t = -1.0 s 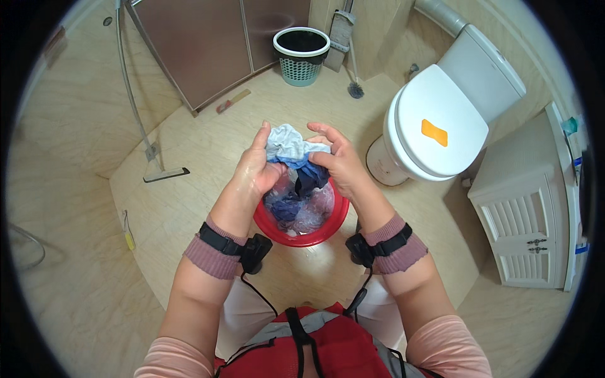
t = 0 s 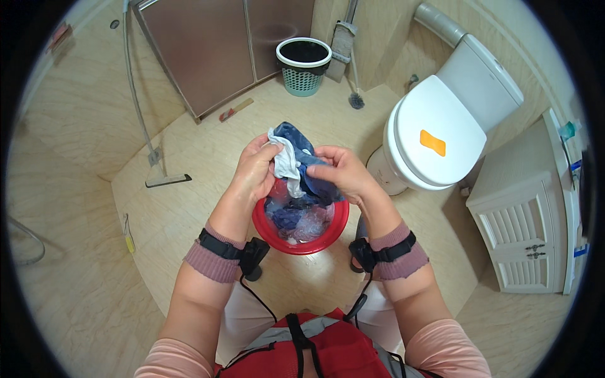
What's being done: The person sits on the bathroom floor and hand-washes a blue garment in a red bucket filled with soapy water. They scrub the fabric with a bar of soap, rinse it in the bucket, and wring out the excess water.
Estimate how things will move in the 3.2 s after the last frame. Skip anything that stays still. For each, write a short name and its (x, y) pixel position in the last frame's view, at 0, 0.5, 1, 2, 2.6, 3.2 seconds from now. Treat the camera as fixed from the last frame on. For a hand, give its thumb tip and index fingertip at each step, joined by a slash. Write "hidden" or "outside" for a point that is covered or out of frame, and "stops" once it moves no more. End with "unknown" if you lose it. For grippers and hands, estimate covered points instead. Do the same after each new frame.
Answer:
blue and white garment: (299, 163) (308, 160) (320, 161) (316, 180) (280, 186) (290, 180)
left hand: (281, 145)/(286, 135) (287, 141)/(300, 135) (292, 148)/(302, 145) (305, 144)/(318, 151) (281, 147)/(288, 161) (298, 148)/(308, 158)
right hand: (309, 169)/(305, 158) (315, 149)/(315, 139) (344, 129)/(336, 123) (306, 138)/(319, 142) (262, 187)/(279, 178) (274, 177)/(289, 181)

